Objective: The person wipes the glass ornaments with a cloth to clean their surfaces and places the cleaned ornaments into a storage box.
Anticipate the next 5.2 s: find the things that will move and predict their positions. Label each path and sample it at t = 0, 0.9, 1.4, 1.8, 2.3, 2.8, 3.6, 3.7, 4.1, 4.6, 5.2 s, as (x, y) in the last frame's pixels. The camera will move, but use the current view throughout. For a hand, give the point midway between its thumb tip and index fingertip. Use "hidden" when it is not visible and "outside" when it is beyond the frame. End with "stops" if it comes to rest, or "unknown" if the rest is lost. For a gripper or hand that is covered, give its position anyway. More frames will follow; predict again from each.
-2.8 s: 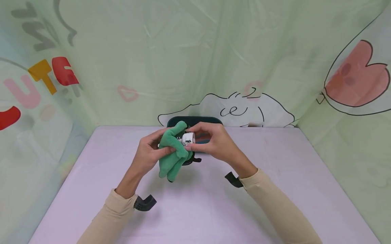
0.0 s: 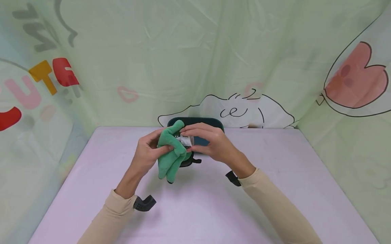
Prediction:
small glass snow globe with white base: (183, 140) (184, 139) (186, 139) (185, 139) (184, 140) (186, 137) (185, 136) (185, 134) (185, 133) (185, 136) (186, 130)
right hand: (194, 144) (196, 141) (196, 140) (196, 139) (194, 142) (195, 135) (192, 133) (193, 133) (195, 137) (194, 138) (196, 132)

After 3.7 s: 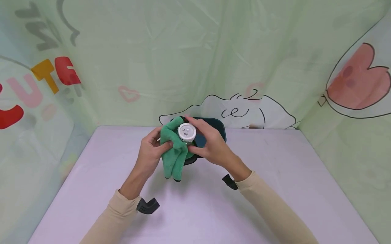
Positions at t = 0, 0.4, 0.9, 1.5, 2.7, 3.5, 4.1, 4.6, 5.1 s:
green cloth with black trim: (175, 150) (172, 149) (173, 145) (173, 149) (174, 151) (170, 158) (158, 163) (151, 166) (145, 169)
small glass snow globe with white base: (187, 134) (186, 133) (187, 136) (187, 130) (188, 135) (193, 135) (197, 132) (200, 129) (201, 130)
left hand: (182, 135) (180, 135) (183, 132) (183, 135) (184, 137) (179, 144) (168, 148) (162, 152) (155, 154)
right hand: (195, 133) (196, 137) (196, 138) (197, 132) (196, 137) (203, 135) (206, 131) (209, 129) (209, 129)

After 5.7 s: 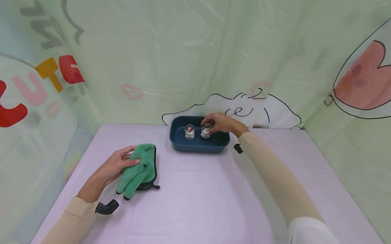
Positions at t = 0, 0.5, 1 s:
left hand: (151, 155) (151, 160) (144, 149)

